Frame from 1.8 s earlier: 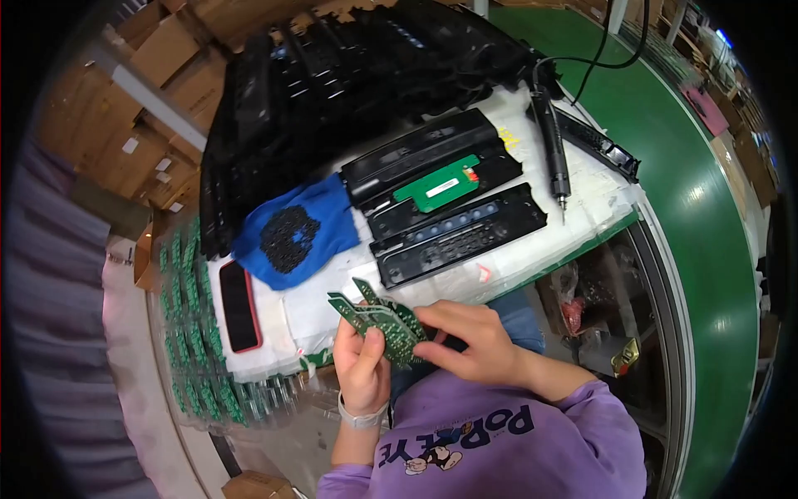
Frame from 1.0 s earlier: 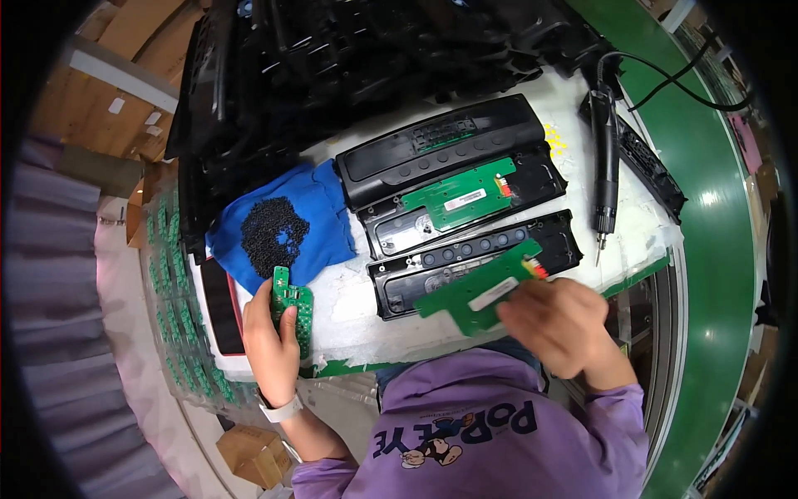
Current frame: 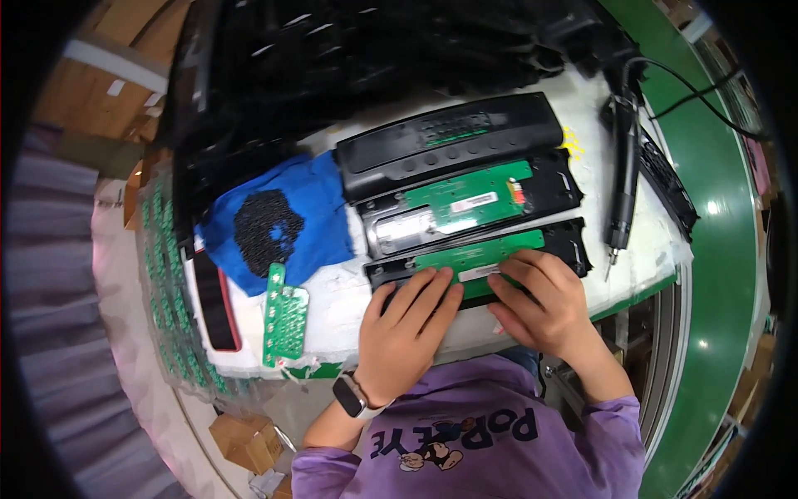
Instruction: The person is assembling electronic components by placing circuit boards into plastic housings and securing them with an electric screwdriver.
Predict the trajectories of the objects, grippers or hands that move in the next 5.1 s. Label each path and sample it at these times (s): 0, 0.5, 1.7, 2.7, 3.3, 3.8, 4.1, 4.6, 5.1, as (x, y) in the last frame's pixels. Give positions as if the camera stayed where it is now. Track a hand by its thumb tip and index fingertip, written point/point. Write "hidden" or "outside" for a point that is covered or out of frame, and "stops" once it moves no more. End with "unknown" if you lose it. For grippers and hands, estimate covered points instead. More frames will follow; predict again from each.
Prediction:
black electric screwdriver: (625, 178) (625, 178) (726, 149) (626, 105) (502, 88) (481, 142) (438, 171) (590, 83) (579, 59)
left hand: (433, 315)/(454, 286) (270, 222)/(254, 222) (411, 192)/(424, 187) (421, 224)/(431, 221) (365, 197)/(386, 180) (370, 188)/(396, 194) (372, 203)/(385, 200) (363, 194)/(390, 200) (374, 211)/(382, 200)
right hand: (502, 308)/(501, 281) (502, 310)/(500, 288) (728, 162)/(655, 40) unknown

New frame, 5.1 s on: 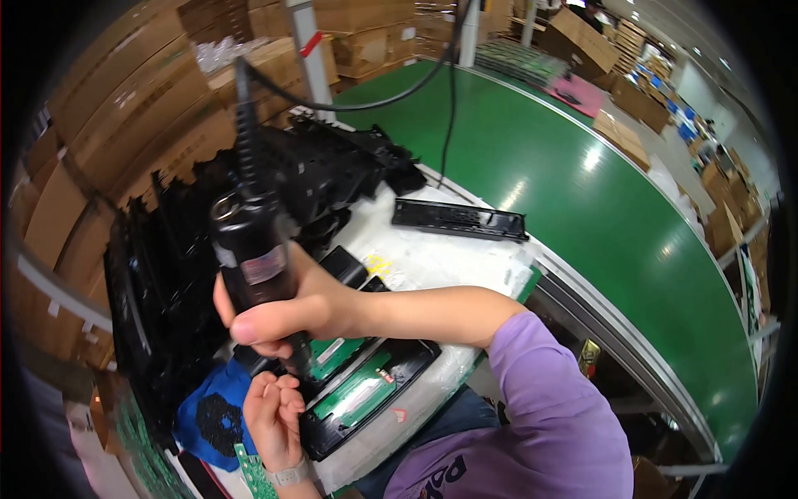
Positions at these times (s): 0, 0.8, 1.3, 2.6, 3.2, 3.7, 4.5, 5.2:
black electric screwdriver: (262, 281) (275, 287) (290, 252) (306, 287) (303, 308) (327, 296) (341, 296) (344, 266)
left hand: (270, 383)/(273, 374) (274, 387)/(285, 372) (274, 381)/(280, 380) (264, 381)/(281, 367) (269, 380)/(281, 377) (286, 378)/(287, 370) (320, 388)/(322, 386) (270, 378)/(284, 370)
right hand: (240, 335)/(247, 326) (240, 327)/(251, 330) (252, 291)/(261, 298) (293, 256)/(269, 271) (281, 358)/(280, 333) (301, 330)/(291, 313) (366, 257)/(320, 275) (311, 295)/(313, 281)

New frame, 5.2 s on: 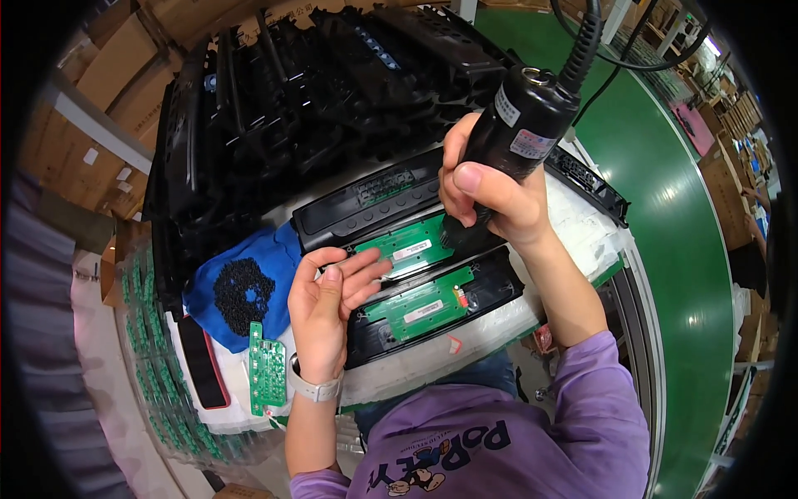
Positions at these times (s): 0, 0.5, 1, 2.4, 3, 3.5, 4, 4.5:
black electric screwdriver: (505, 156) (485, 172) (510, 222) (535, 207) (533, 205) (548, 131) (515, 125) (501, 137)
left hand: (331, 259)/(350, 255) (352, 271)/(361, 273) (349, 265)/(388, 256) (395, 295)/(401, 287) (397, 299)/(402, 290) (370, 281)/(375, 279) (361, 272)/(366, 266) (360, 273)/(363, 266)
right hand: (456, 172)/(453, 159) (423, 213)/(435, 186) (577, 249)/(500, 199) (617, 194)/(552, 160) (609, 182)/(545, 160) (523, 121)/(497, 115) (471, 125)/(471, 121) (459, 142)/(463, 139)

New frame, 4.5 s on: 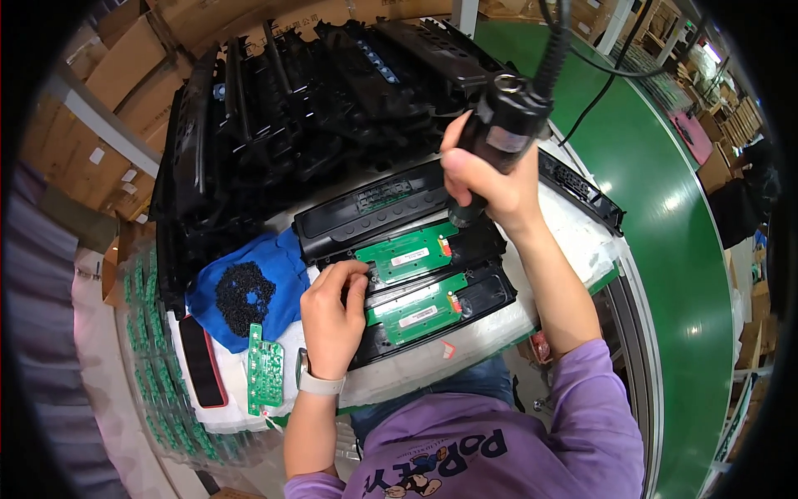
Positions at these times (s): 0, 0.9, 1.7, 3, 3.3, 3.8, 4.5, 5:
black electric screwdriver: (493, 147) (473, 178) (333, 173) (466, 222) (463, 224) (434, 208) (404, 252) (468, 222)
left hand: (359, 278)/(361, 271) (378, 300)/(363, 260) (232, 300)/(229, 302) (355, 308)/(356, 305) (366, 313)/(363, 309) (378, 312)/(370, 309) (385, 313)/(375, 309) (369, 311)/(361, 304)
right hand: (452, 152)/(457, 150) (500, 113)/(459, 126) (287, 202)/(306, 206) (518, 163)/(451, 161) (513, 165)/(448, 168) (392, 224)/(382, 211) (340, 308)/(350, 275) (532, 162)/(473, 169)

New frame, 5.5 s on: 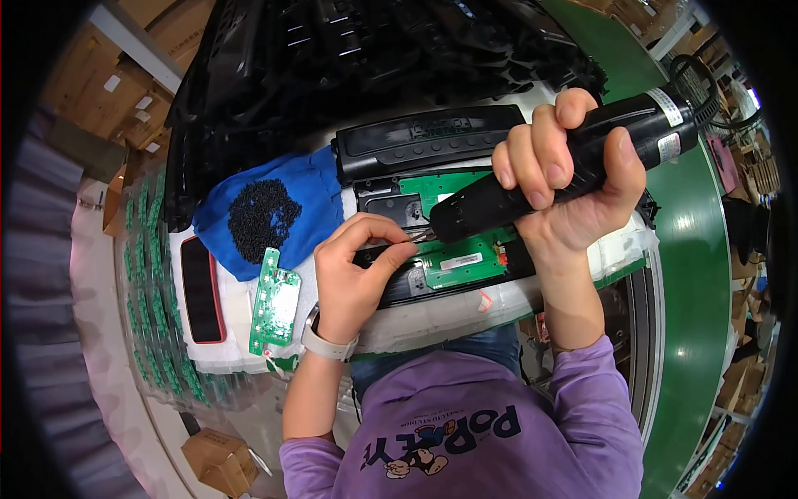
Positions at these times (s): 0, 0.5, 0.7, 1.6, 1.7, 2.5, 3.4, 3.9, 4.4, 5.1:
black electric screwdriver: (564, 163) (555, 146) (545, 149) (366, 194) (387, 190) (630, 168) (608, 150) (583, 138) (571, 133) (550, 134)
left hand: (409, 247)/(399, 239) (386, 240)/(363, 201) (282, 217)/(257, 206) (286, 206)/(286, 208) (288, 196)/(296, 198) (421, 230)/(427, 218) (425, 240)/(427, 238) (431, 255)/(435, 247) (430, 253)/(436, 242) (429, 248)/(433, 235)
right hand: (622, 129)/(574, 109) (531, 144)/(495, 135) (474, 192)/(462, 164) (374, 267)/(382, 228) (386, 261)/(394, 223) (683, 168)/(640, 128) (624, 132)/(585, 119) (522, 165)/(511, 145) (511, 158)/(505, 141) (486, 172)/(495, 161)

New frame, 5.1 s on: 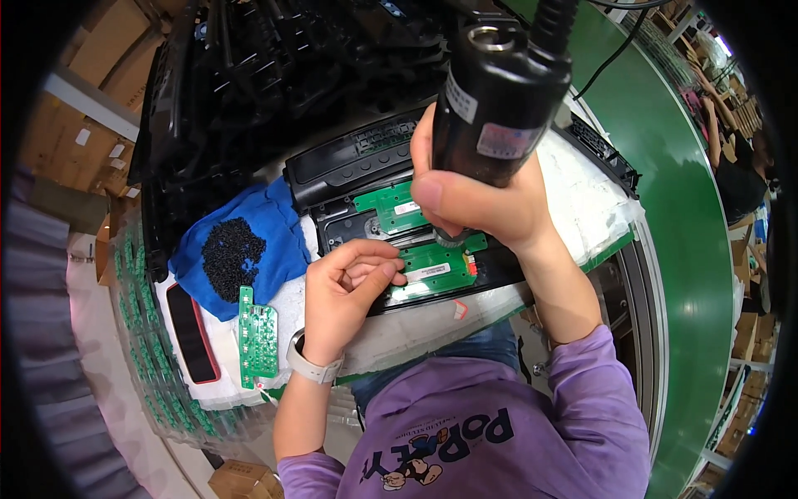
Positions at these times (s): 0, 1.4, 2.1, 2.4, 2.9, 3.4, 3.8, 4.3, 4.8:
black electric screwdriver: (484, 131) (535, 169) (553, 147) (550, 148) (528, 172) (550, 186) (543, 186) (558, 183) (546, 206)
left hand: (393, 266)/(395, 252) (387, 266)/(379, 248) (392, 270)/(388, 255) (398, 271)/(397, 258) (389, 259)/(395, 253) (392, 270)/(386, 261) (395, 274)/(386, 262) (394, 287)/(376, 244) (229, 261)/(220, 257)
right hand: (412, 191)/(428, 173) (599, 133)/(539, 112) (497, 185)/(484, 171) (475, 198)/(477, 176) (440, 222)/(452, 190) (641, 162)/(571, 130) (622, 149)/(558, 130) (620, 168)/(533, 153) (482, 298)/(459, 222)

